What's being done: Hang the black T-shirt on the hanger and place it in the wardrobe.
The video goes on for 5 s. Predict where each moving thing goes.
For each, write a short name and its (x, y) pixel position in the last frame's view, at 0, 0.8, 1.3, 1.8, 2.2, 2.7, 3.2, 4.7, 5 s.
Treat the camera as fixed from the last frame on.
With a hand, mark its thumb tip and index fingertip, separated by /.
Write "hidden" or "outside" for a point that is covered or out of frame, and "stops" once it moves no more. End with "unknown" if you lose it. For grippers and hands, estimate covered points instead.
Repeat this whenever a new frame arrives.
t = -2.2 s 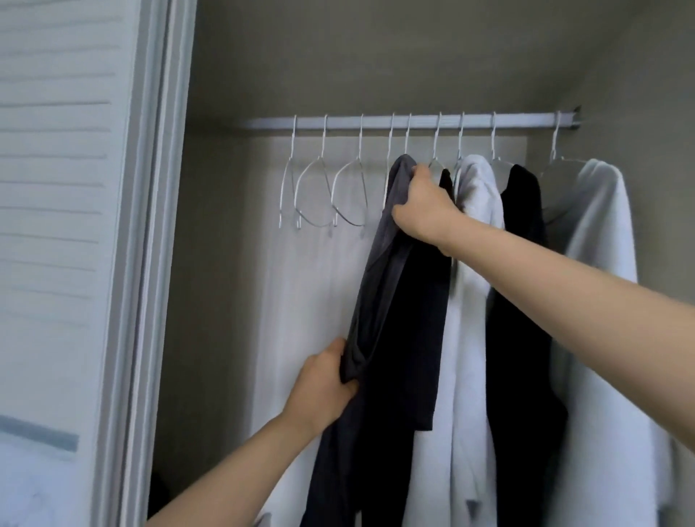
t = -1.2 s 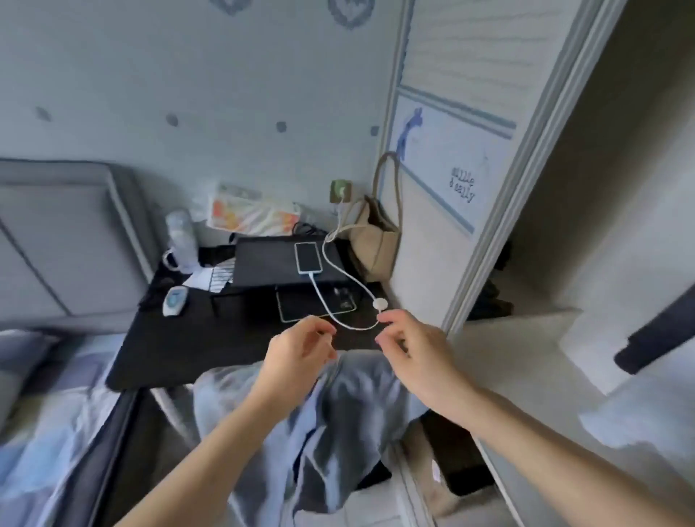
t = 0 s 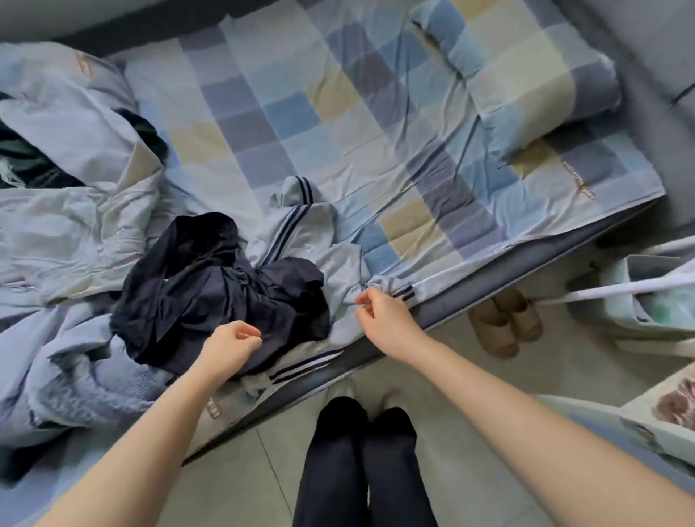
black T-shirt: (217, 293) (221, 297) (254, 282) (309, 283) (552, 280) hidden hidden hidden hidden
left hand: (260, 342)/(264, 338) (227, 353)/(232, 351) (224, 297)/(226, 299) (231, 171)/(231, 165) unknown
right hand: (360, 307)/(359, 304) (309, 268)/(308, 275) (341, 241)/(329, 246) (386, 247)/(378, 227) (683, 134)/(673, 156) unknown

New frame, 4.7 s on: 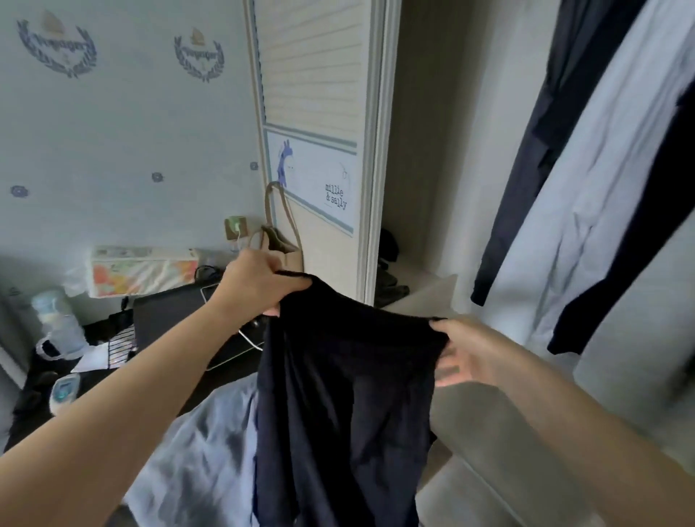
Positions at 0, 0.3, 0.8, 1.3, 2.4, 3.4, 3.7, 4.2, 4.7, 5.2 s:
black T-shirt: (347, 413) (375, 340) (400, 301) (420, 253) (429, 116) (421, 153) (408, 199) (390, 238) (408, 217) (425, 211)
white wire hanger: hidden hidden outside outside outside outside outside (483, 91) (459, 127) (477, 112)
left hand: (306, 277)/(283, 288) (328, 243)/(311, 250) (364, 223)/(364, 228) (405, 145)/(398, 150) (453, 30)/(431, 46) (452, 60)/(450, 69) (440, 91)/(433, 109) (423, 137)/(406, 152) (464, 110)/(445, 133) (461, 83)/(454, 96)
right hand: (426, 326)/(422, 332) (447, 260)/(450, 257) (504, 225)/(498, 222) (498, 250)/(505, 254) outside outside outside (628, 73)/(581, 103) (563, 150)/(527, 163) (600, 158)/(583, 152)

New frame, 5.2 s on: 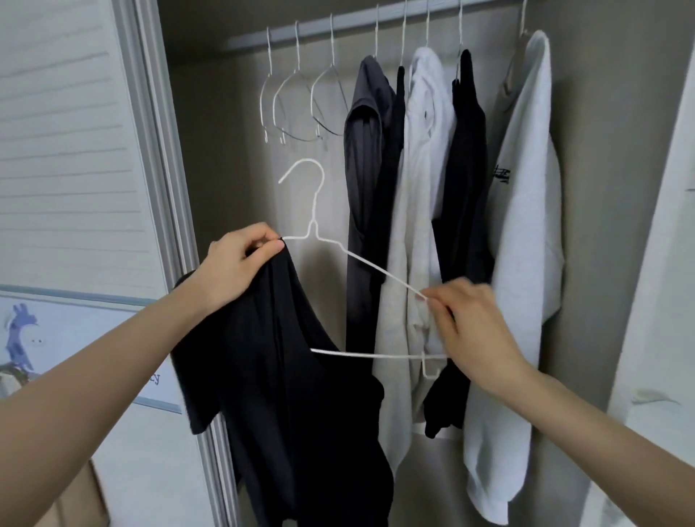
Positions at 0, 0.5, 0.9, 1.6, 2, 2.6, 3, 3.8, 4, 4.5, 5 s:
black T-shirt: (288, 391) (288, 411) (277, 419) (268, 427) (317, 432) (325, 417) (306, 406) (278, 369) (299, 358) (269, 321) (267, 298)
white wire hanger: (320, 283) (357, 291) (328, 287) (273, 297) (328, 307) (314, 291) (320, 285) (276, 249) (273, 236) (255, 144) (302, 107)
left hand: (281, 241)/(277, 254) (318, 238)/(319, 251) (286, 236)/(291, 251) (236, 252)/(243, 266) (293, 260)/(296, 269) (253, 262)/(254, 276) (256, 260)/(251, 276) (199, 244)/(195, 273) (221, 252)/(224, 247) (337, 304)/(279, 193) (273, 281)/(276, 235)
right hand: (434, 301)/(416, 295) (352, 396)/(346, 349) (338, 431)/(335, 388) (400, 388)/(394, 377) (405, 286)/(409, 304) (436, 294)/(443, 297) (404, 256)/(406, 271) (393, 250)/(377, 275) (371, 200)/(361, 226) (297, 130)/(294, 141) (317, 104)/(329, 99)

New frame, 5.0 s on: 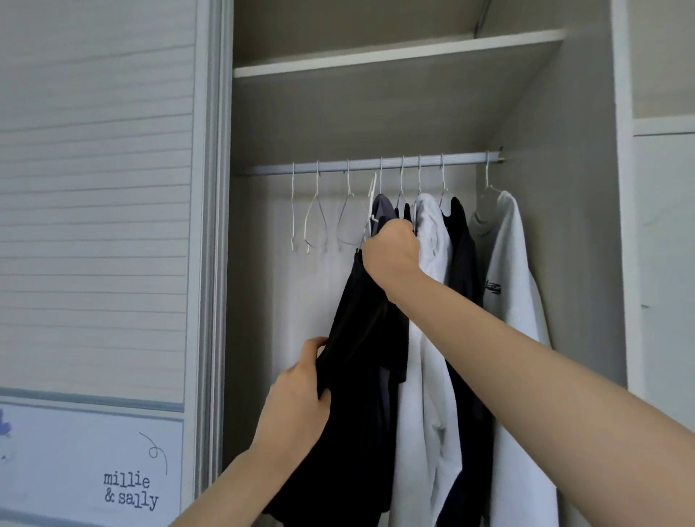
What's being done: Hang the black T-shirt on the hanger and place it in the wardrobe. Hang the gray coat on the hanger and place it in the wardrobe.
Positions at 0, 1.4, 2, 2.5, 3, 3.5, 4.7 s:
black T-shirt: (347, 402) (377, 318) (371, 293) (364, 307) (344, 339) (350, 331) (350, 331)
white wire hanger: (369, 244) (380, 197) (371, 192) (356, 214) (351, 219) hidden hidden
left hand: (324, 382)/(332, 340) (363, 318)/(358, 293) (353, 300)/(352, 278) (329, 312)/(333, 287) (307, 354)/(308, 330) (203, 518)/(209, 490) unknown
right hand: (373, 240)/(380, 236) (394, 197)/(400, 184) (385, 186)/(383, 176) (360, 219)/(359, 203) (333, 280)/(340, 244) (251, 483)/(252, 435) unknown

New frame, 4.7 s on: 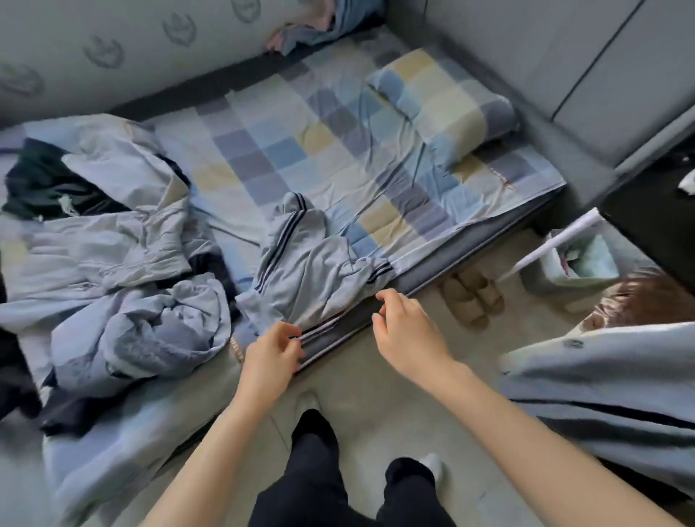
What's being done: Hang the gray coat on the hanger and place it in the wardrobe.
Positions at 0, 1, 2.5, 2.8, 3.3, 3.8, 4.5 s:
light gray zip coat with striped sleeves: (309, 277) (297, 274) (298, 232) (438, 203) outside outside hidden
left hand: (292, 343)/(303, 338) (244, 307)/(256, 292) (285, 152)/(302, 184) outside/(466, 45) outside outside unknown
right hand: (378, 312)/(380, 297) (256, 336)/(277, 331) (407, 203)/(413, 188) (660, 105)/outside outside unknown

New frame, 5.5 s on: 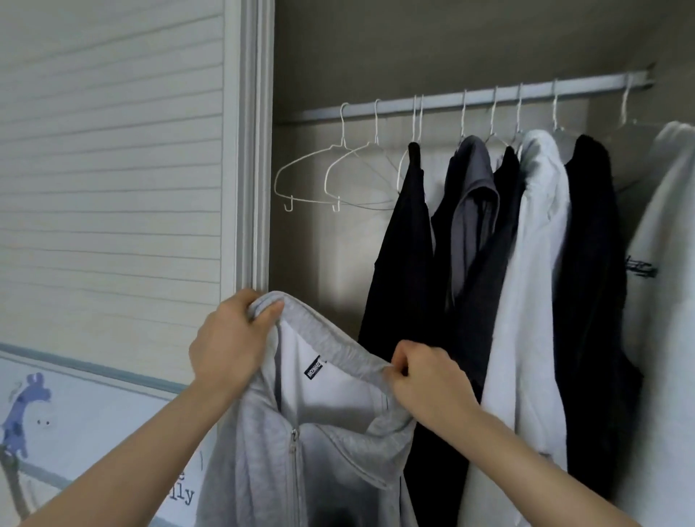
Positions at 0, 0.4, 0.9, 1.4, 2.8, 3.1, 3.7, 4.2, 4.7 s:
light gray zip coat with striped sleeves: (315, 451) (309, 426) (304, 403) (308, 405) (351, 505) (336, 517) outside outside (462, 516)
white wire hanger: (405, 163) (405, 163) (413, 164) (402, 177) (477, 333) (539, 354) (610, 502) (583, 423) (489, 360)
left hand: (275, 299)/(263, 319) (274, 300)/(261, 312) (276, 306)/(258, 326) (276, 306)/(254, 328) (334, 355)/(315, 382) (325, 372)/(310, 393) (412, 375)/(381, 399) (464, 312)/(454, 337) (454, 277)/(395, 322)
right hand: (391, 366)/(393, 371) (344, 203)/(340, 190) (401, 172)/(412, 158) (398, 178)/(401, 177) (508, 316)/(504, 331) (667, 353)/(600, 360) outside/(641, 478) outside/(651, 435) (683, 381)/(595, 392)

